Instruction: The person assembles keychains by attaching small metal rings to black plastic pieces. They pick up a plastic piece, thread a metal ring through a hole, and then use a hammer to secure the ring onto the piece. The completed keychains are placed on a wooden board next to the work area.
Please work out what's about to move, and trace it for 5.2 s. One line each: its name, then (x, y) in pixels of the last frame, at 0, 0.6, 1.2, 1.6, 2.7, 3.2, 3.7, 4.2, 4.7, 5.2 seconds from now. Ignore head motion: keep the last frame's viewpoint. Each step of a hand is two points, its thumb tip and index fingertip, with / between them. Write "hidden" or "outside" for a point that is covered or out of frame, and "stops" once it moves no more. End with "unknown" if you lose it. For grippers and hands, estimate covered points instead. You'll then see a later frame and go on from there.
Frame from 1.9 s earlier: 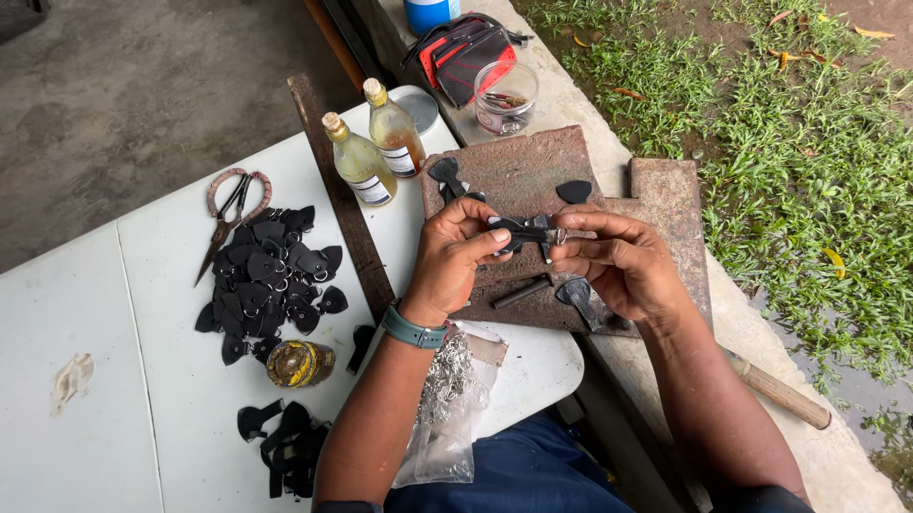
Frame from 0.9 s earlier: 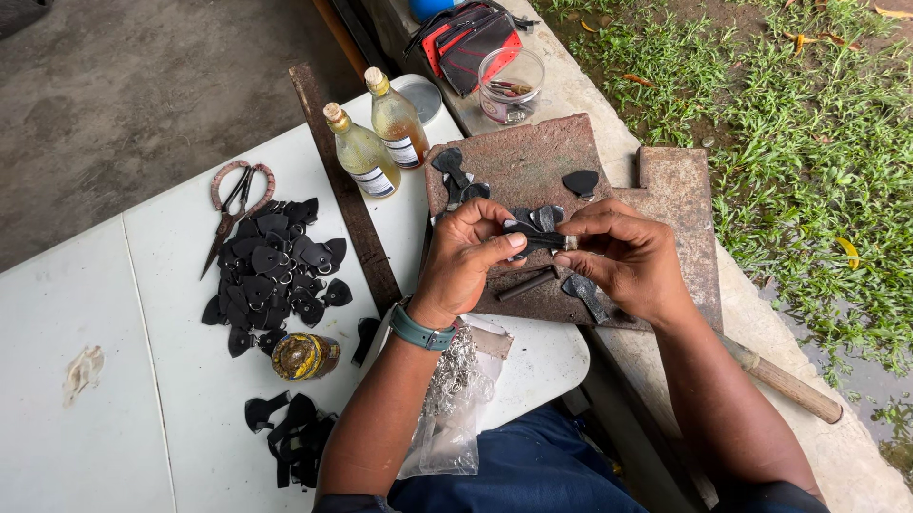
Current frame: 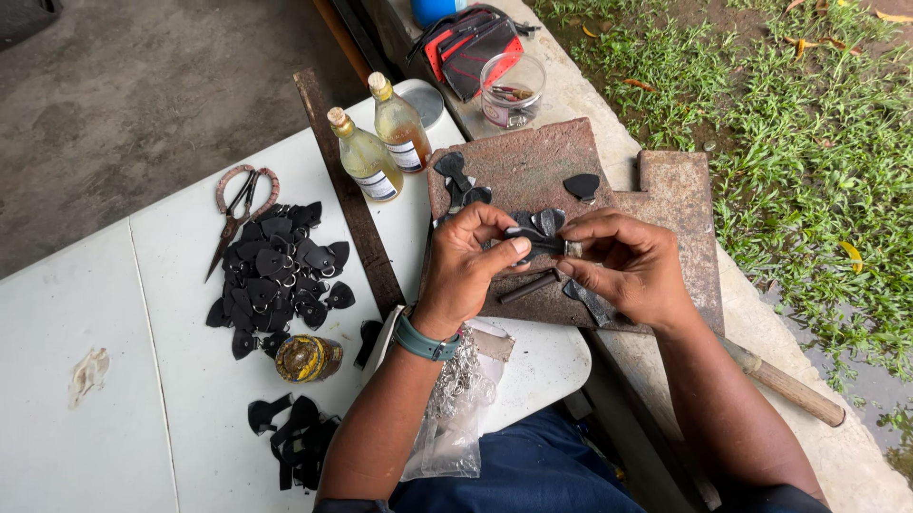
black leather keychain tab: (536, 242) (542, 253) (535, 241) (530, 238) (540, 250) (546, 257) (524, 249) (523, 260) (549, 271) (576, 282)
small metal D-ring: (568, 248) (564, 249) (560, 251) (553, 248) hidden hidden (547, 248) (547, 262) hidden hidden
left hand: (524, 241)/(514, 228) (531, 250)/(526, 239) (535, 245)/(530, 230) (529, 242)/(523, 228) (529, 239)/(538, 238) (535, 245)/(542, 240) (537, 258)/(539, 244) (529, 260)/(526, 257) (561, 318)/(555, 310) (559, 284)/(546, 278)
right hand: (565, 267)/(570, 238) (560, 269)/(565, 243) (572, 264)/(562, 229) (567, 269)/(558, 235) (555, 260)/(556, 242) (553, 253)/(560, 241) (556, 251)/(554, 226) (554, 273)/(555, 240) (571, 327)/(591, 323) (578, 296)/(579, 273)

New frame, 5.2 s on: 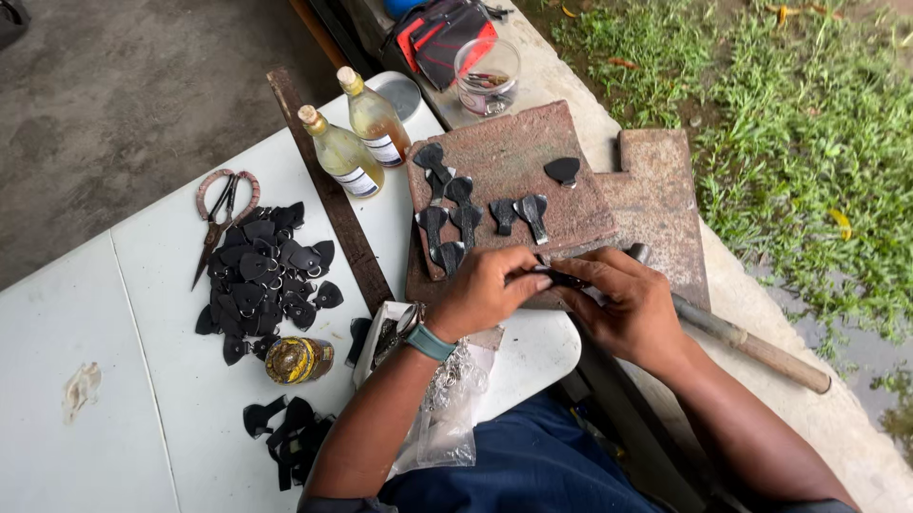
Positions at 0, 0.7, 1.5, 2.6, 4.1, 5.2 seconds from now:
black leather keychain tab: (562, 278) (550, 181) (571, 180) stops
black leather keychain tab: (449, 256) (449, 256) (449, 256) (452, 266) (477, 267) (489, 272)
left hand: (546, 281)/(533, 276) (473, 251)/(468, 246) (439, 267)/(433, 260) (444, 261)/(440, 247) (462, 265)/(453, 251) (469, 261)/(488, 257)
right hand: (565, 291)/(565, 269) (570, 193)/(555, 162) (508, 299)/(514, 289) (461, 391)/(448, 380) (549, 279)/(509, 244) (512, 279)/(512, 251)

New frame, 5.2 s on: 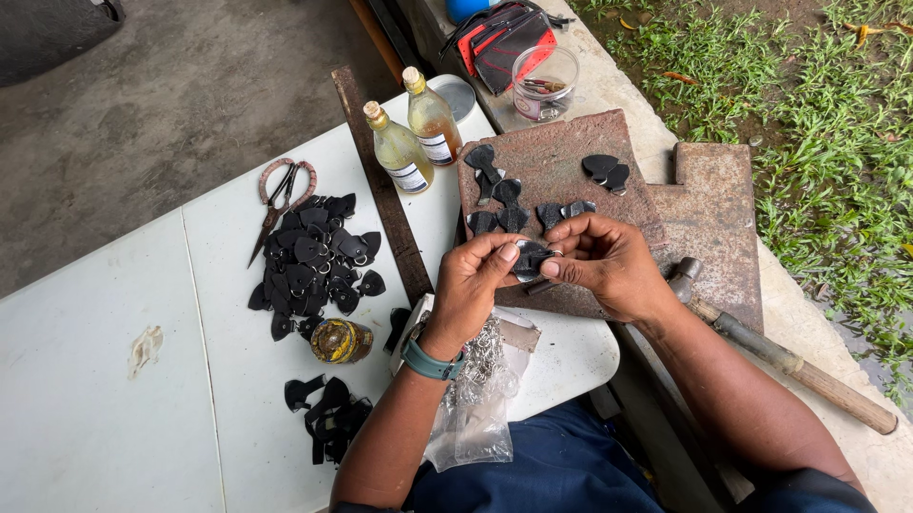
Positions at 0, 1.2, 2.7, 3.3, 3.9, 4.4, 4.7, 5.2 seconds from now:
black leather keychain tab: (529, 259) (522, 255) (584, 167) (579, 174) stops
black leather keychain tab: (481, 222) (481, 222) (481, 222) (481, 222) (482, 223) (449, 239) (446, 242) (472, 250)
small metal D-ring: (556, 255) (546, 257) hidden (587, 187) stops
left hand: (511, 246)/(529, 245) (525, 262)/(525, 244) (481, 252)/(485, 235) (463, 273)/(459, 258) (483, 231)/(471, 217) (443, 242)/(440, 229) (438, 251)/(435, 234) (459, 258)/(452, 241)
right hand: (551, 268)/(553, 241) (558, 262)/(551, 239) (580, 156)/(594, 153) (506, 267)/(513, 262) (483, 378)/(474, 367) (469, 380)/(454, 368) (477, 379)/(458, 373) (541, 261)/(532, 253)

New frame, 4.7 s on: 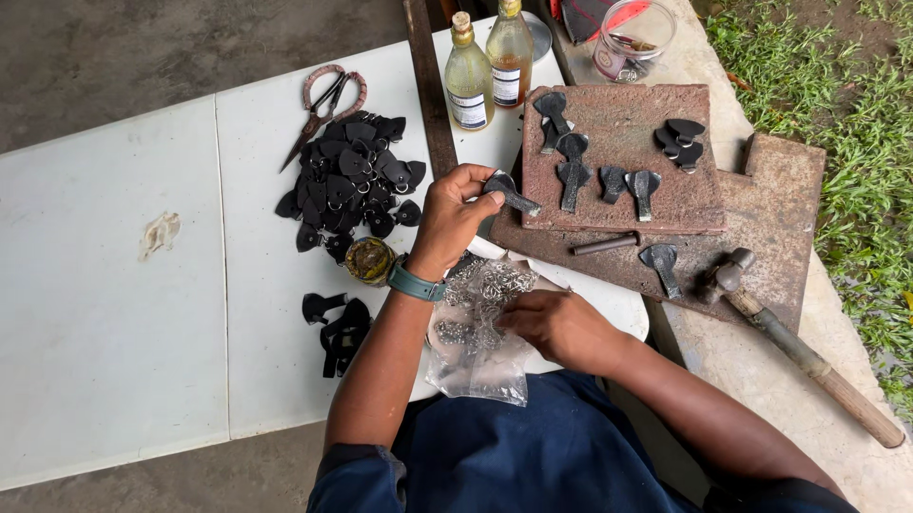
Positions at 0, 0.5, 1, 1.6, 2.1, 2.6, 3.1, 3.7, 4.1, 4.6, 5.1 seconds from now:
black leather keychain tab: (508, 191) (546, 200) (596, 200) (607, 207) (612, 212) (611, 218) (610, 220) (604, 210) (606, 222) (651, 140) (654, 153)
small metal D-ring: hidden (600, 216) (638, 212) (633, 213) (627, 219) (630, 218) (629, 219) (621, 219) (634, 203) (649, 185) (663, 168)
left hand: (500, 198)/(499, 180) (533, 205)/(529, 187) (580, 203)/(577, 185) (595, 209)/(591, 191) (607, 209)/(616, 202) (600, 204)/(610, 207) (602, 208)/(609, 209) (602, 217)/(589, 171) (601, 231)/(591, 194) (578, 223)/(571, 204) (570, 237)/(566, 223)
right hand: (521, 331)/(503, 322) (616, 223)/(606, 215) (671, 217)/(660, 194) (683, 222)/(647, 194) (638, 228)/(639, 199) (634, 228)/(639, 202) (630, 230)/(636, 206) (632, 220)/(645, 184) (612, 239)/(633, 200) (651, 152)/(652, 147) (651, 198)/(661, 194)

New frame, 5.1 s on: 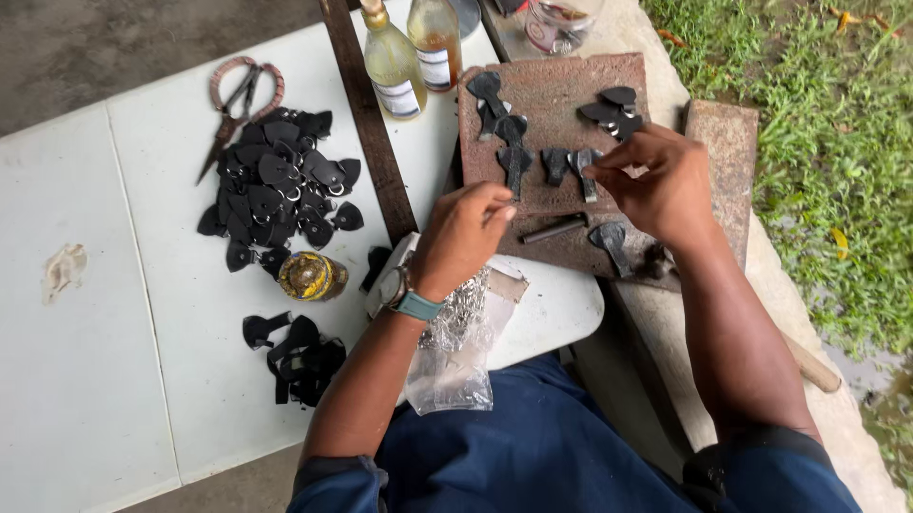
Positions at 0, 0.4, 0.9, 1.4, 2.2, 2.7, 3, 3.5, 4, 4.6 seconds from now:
black leather keychain tab: (611, 242) (619, 248) (544, 206) (406, 239) (423, 239) (470, 226) (486, 223) (514, 214) (513, 224) (521, 222)
small metal D-ring: hidden hidden hidden hidden (469, 294) (548, 229) (549, 231) (559, 219) (554, 230) (543, 233)
left hand: (516, 215)/(511, 200) (621, 259)/(590, 252) (542, 209)/(536, 189) (410, 241)/(401, 222) (418, 244)/(411, 234) (453, 231)/(444, 218) (466, 227)/(456, 214) (485, 219)/(479, 206) (492, 224)/(487, 213) (514, 226)/(515, 217)
right hand: (596, 167)/(606, 162) (638, 224)/(655, 234) (608, 267)/(625, 279) (467, 331)/(452, 319) (477, 292)/(469, 287) (530, 249)/(523, 233) (548, 236)/(537, 227) (576, 228)/(557, 209) (594, 237)/(553, 215) (549, 242)/(535, 220)

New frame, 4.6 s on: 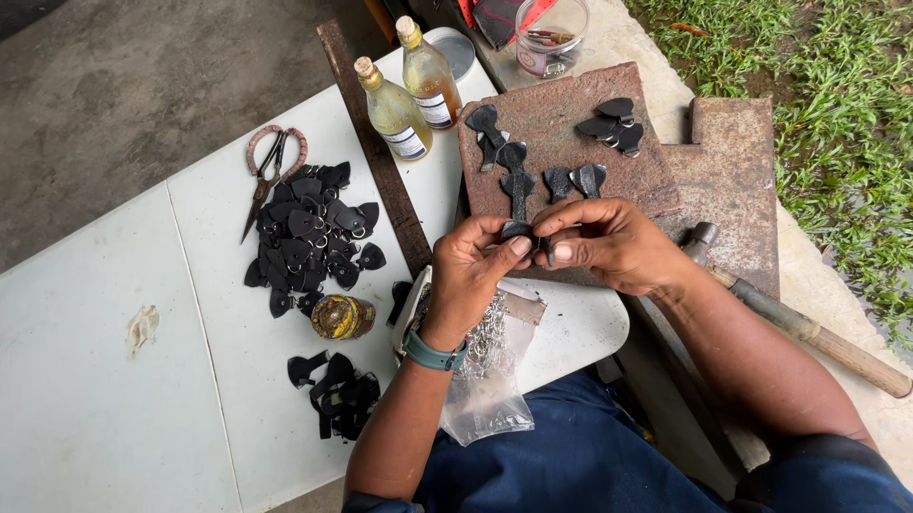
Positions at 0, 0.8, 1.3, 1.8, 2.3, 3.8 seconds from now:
black leather keychain tab: (522, 238) (523, 241) (527, 240) (554, 248) (600, 118) (579, 124)
black leather keychain tab: (516, 188) (516, 188) (516, 188) (516, 188) (516, 188) (430, 239)
small metal D-ring: (546, 245) (548, 236) (564, 241) (581, 246) (624, 126) (587, 136)
left hand: (520, 241)/(523, 231) (501, 231)/(523, 237) (522, 240)/(525, 234) (553, 258)/(552, 253) (521, 232)/(515, 218) (430, 242)/(418, 233)
right hand: (558, 253)/(543, 232) (551, 248)/(555, 223) (558, 241)/(560, 225) (567, 266)/(568, 225) (603, 125)/(601, 117) (477, 355)/(472, 344)

